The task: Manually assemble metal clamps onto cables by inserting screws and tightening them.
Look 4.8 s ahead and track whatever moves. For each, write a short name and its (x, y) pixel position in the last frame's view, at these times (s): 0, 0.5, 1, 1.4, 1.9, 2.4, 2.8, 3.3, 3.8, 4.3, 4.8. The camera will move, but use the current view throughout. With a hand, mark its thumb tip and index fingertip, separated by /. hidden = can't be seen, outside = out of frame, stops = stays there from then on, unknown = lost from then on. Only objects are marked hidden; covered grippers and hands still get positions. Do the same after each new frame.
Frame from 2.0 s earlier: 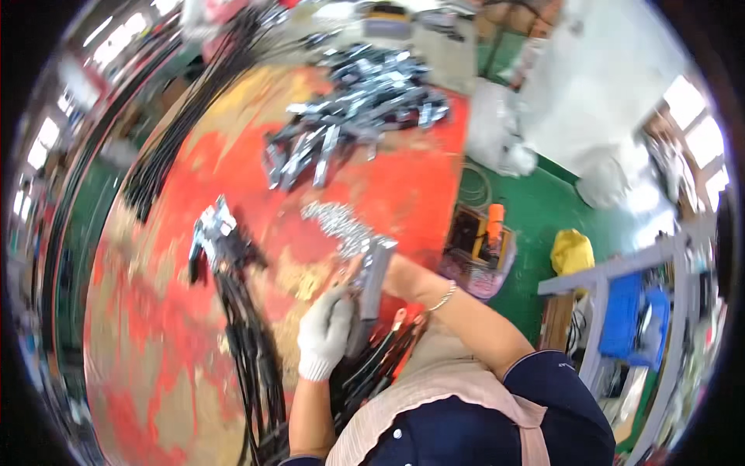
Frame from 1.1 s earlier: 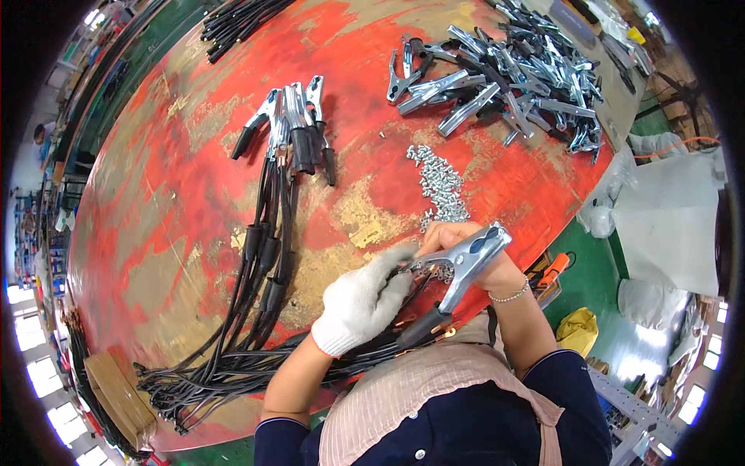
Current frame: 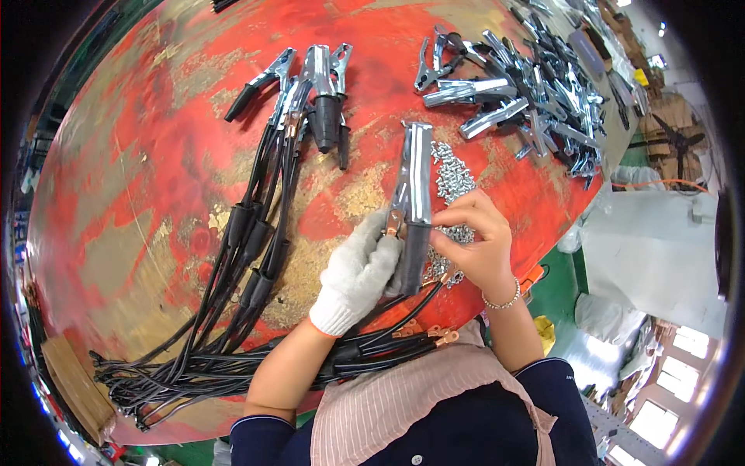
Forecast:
metal clamp with black grip: (414, 198) (429, 202) (430, 202) (431, 204) (424, 204) (428, 205) (430, 206) (341, 175) (248, 118) (254, 120) (254, 120)
metal clamp with black grip: hidden hidden hidden hidden hidden hidden hidden hidden hidden (543, 125) (549, 179)
metal clamp with black grip: hidden hidden hidden hidden hidden hidden hidden hidden hidden (534, 140) (516, 148)
black cable with copper lug: (347, 333) (347, 337) (348, 336) (347, 337) (344, 343) (341, 341) (341, 343) (331, 340) (265, 245) (308, 261) (297, 280)
left hand: (392, 236)/(395, 217) (394, 243)/(397, 216) (394, 242)/(397, 215) (394, 243)/(398, 215) (392, 242)/(396, 216) (392, 244)/(397, 217) (392, 244)/(396, 214) (336, 224)/(340, 205) (238, 180)/(228, 173) (290, 298)/(274, 280) (404, 290)/(397, 278)
right hand: (427, 234)/(433, 225) (407, 229)/(407, 214) (406, 231)/(410, 214) (406, 233)/(411, 216) (404, 234)/(410, 219) (417, 245)/(413, 226) (416, 248)/(413, 228) (445, 229)/(446, 222) (494, 198)/(502, 177) (539, 131)/(542, 127) (565, 191)/(555, 180)

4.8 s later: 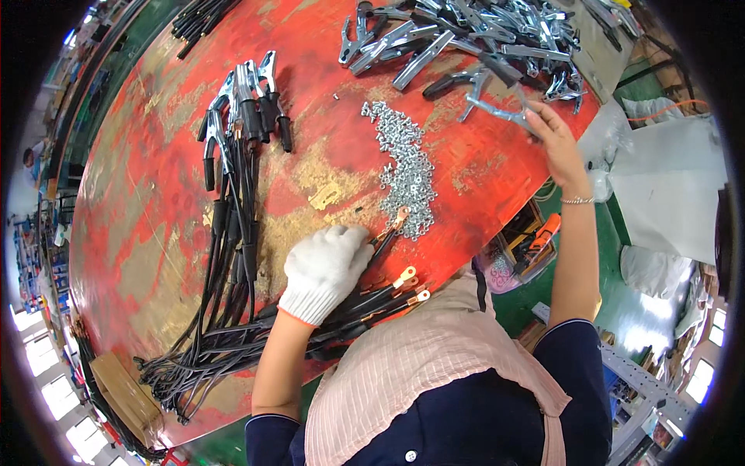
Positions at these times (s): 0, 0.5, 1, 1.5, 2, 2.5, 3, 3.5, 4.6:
metal clamp with black grip: (512, 107) (526, 149) (471, 167) (403, 201) (390, 207) (389, 207) (407, 224) (320, 159) (406, 201)
black cable with copper lug: (349, 291) (291, 283) (288, 285) (297, 307) (302, 308) (301, 307) (299, 308) (286, 285) (287, 313)
left hand: (364, 248)/(360, 239) (315, 215)/(330, 225) (329, 204)/(339, 206) (350, 227)/(351, 230) (351, 231)/(352, 218) (351, 233)/(352, 220) (350, 237)/(354, 219) (319, 184)/(336, 187) (347, 228)/(353, 205)
right hand: (532, 114)/(522, 106) (538, 168)/(523, 147) (498, 162)/(477, 141) (409, 199)/(408, 160) (399, 215)/(401, 172) (398, 216)/(399, 173) (406, 227)/(401, 180) (396, 154)/(390, 142) (379, 199)/(379, 201)

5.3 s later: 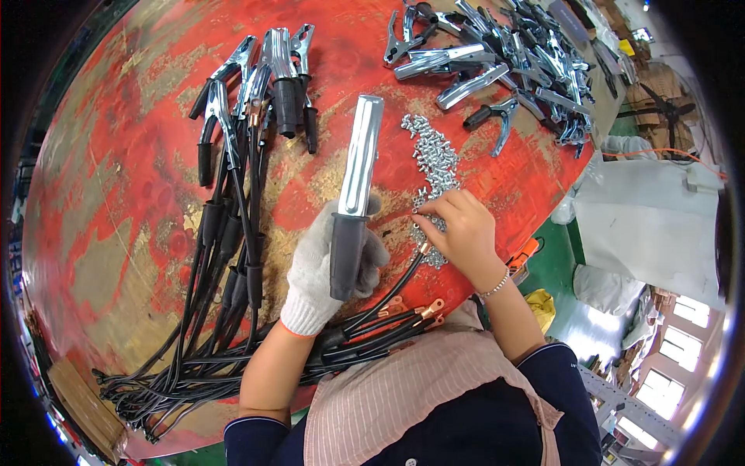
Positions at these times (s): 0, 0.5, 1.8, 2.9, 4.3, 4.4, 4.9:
metal clamp with black grip: (355, 192) (409, 204) (421, 203) (212, 141) (196, 148) stops
metal clamp with black grip: (497, 116) (497, 116) (497, 116) (504, 116) (533, 227) (525, 240) (484, 229)
black cable with copper lug: (322, 336) (322, 346) (316, 347) (271, 300) (266, 279) stops
black cable with copper lug: hidden hidden hidden (330, 297) (302, 335) (309, 339) (345, 357)
left hand: (344, 215)/(368, 207) (371, 234)/(375, 212) (377, 239)/(375, 210) (246, 187)/(247, 171) (342, 269)/(337, 275) (346, 250)/(347, 259) (401, 283)/(396, 268)
right hand: (421, 219)/(429, 214) (418, 225)/(422, 212) (388, 234)/(390, 214) (515, 135)/(502, 104) (529, 252)/(529, 221) (525, 254)/(528, 218) (497, 229)/(485, 194)

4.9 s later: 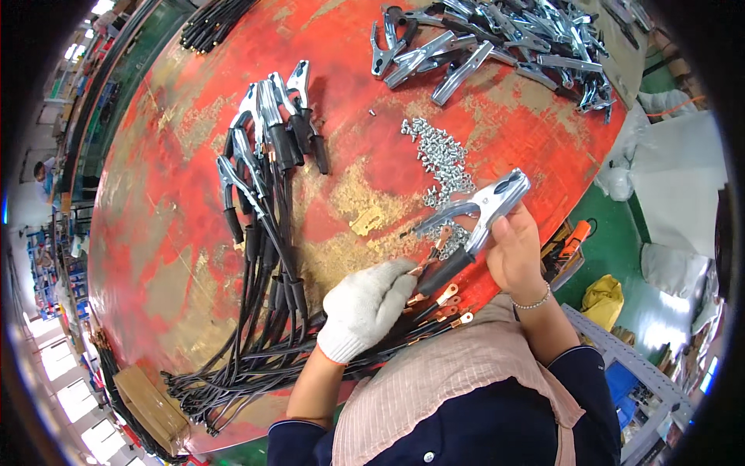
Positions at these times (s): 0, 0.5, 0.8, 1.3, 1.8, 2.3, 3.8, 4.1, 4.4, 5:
metal clamp with black grip: (480, 221) (459, 261) (459, 262) (463, 268) (435, 204) (423, 203) (459, 236) (406, 205) (339, 194) (397, 195)
black cable with copper lug: (355, 349) (347, 351) (348, 352) (353, 356) (349, 326) (352, 332) (355, 345) (349, 341) (345, 326) (356, 337)
left hand: (410, 282)/(408, 268) (404, 272)/(396, 273) (404, 271)/(396, 273) (406, 274)/(397, 276) (387, 234)/(388, 222) (394, 236)/(399, 227) (415, 264)/(421, 251) (384, 239)/(379, 211) (358, 219)/(372, 204) (386, 236)/(387, 213)
right hand: (497, 219)/(486, 184) (472, 277)/(460, 222) (470, 276)/(461, 220) (468, 287)/(463, 230) (446, 205)/(442, 179) (434, 196)/(440, 190) (442, 239)/(434, 234) (448, 204)/(444, 194) (434, 213)/(437, 204) (426, 215)/(425, 202)

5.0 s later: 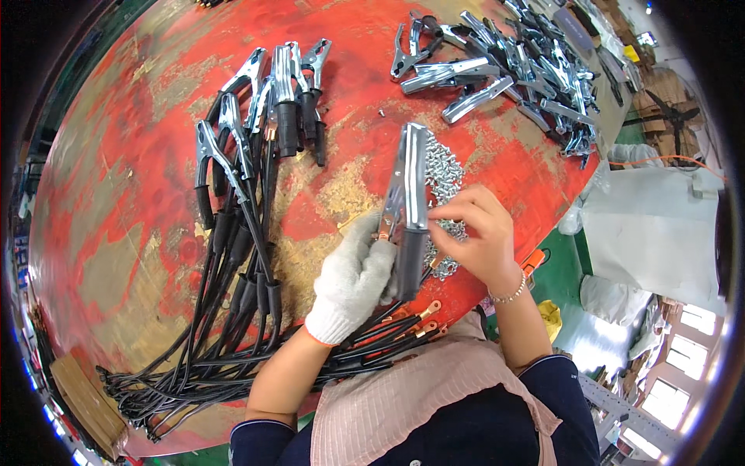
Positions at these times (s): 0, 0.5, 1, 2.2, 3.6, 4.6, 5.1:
metal clamp with black grip: (411, 204) (425, 210) (427, 211) (420, 208) (238, 117) stops
metal clamp with black grip: (477, 100) (477, 100) (477, 100) (477, 100) (551, 176) (520, 210) (515, 227)
black cable with copper lug: (336, 348) (339, 351) (340, 350) (339, 351) (274, 299) stops
black cable with copper lug: (378, 336) (378, 336) (378, 336) (378, 336) (378, 336) (368, 276) (325, 287)
black cable with copper lug: hidden hidden hidden hidden (422, 286) (395, 263) (406, 314)
left hand: (383, 244)/(384, 219) (388, 249)/(385, 220) (392, 249)/(392, 221) (386, 251)/(384, 219) (404, 280)/(398, 265) (380, 284)/(371, 260) (355, 236)/(343, 226)
right hand: (428, 228)/(433, 215) (407, 235)/(409, 224) (403, 238)/(407, 223) (409, 252)/(400, 230) (595, 210)/(586, 177) (555, 206)/(529, 181) (549, 213)/(516, 188)

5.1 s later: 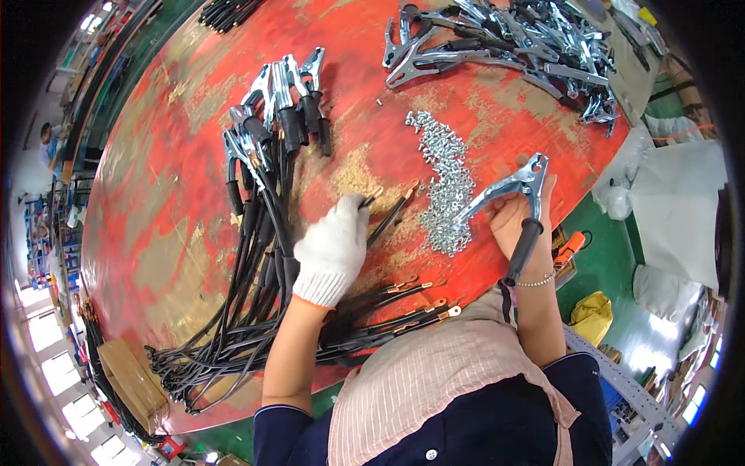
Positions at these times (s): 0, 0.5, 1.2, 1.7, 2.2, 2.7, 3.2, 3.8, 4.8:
metal clamp with black grip: (521, 198) (496, 192) (430, 202) (427, 205) (377, 165) (411, 187) (413, 197) (326, 165) (396, 178)
black cable with copper lug: (338, 262) (320, 286) (337, 313) (340, 311) (336, 298) (338, 306) (334, 314) (324, 303) (337, 320)
left hand: (360, 215)/(352, 207) (376, 210)/(380, 214) (400, 234)/(395, 235) (398, 233)/(395, 227) (378, 201)/(392, 199) (390, 217)/(393, 203) (395, 223)/(394, 192) (357, 198)/(370, 186) (389, 222)/(390, 198)
right hand: (558, 180)/(517, 157) (541, 175)/(509, 157) (486, 203)/(470, 180) (486, 217)/(470, 191) (440, 163)/(442, 153) (431, 178)/(425, 169) (437, 192)/(425, 200) (434, 204)/(438, 195) (404, 208)/(398, 194)

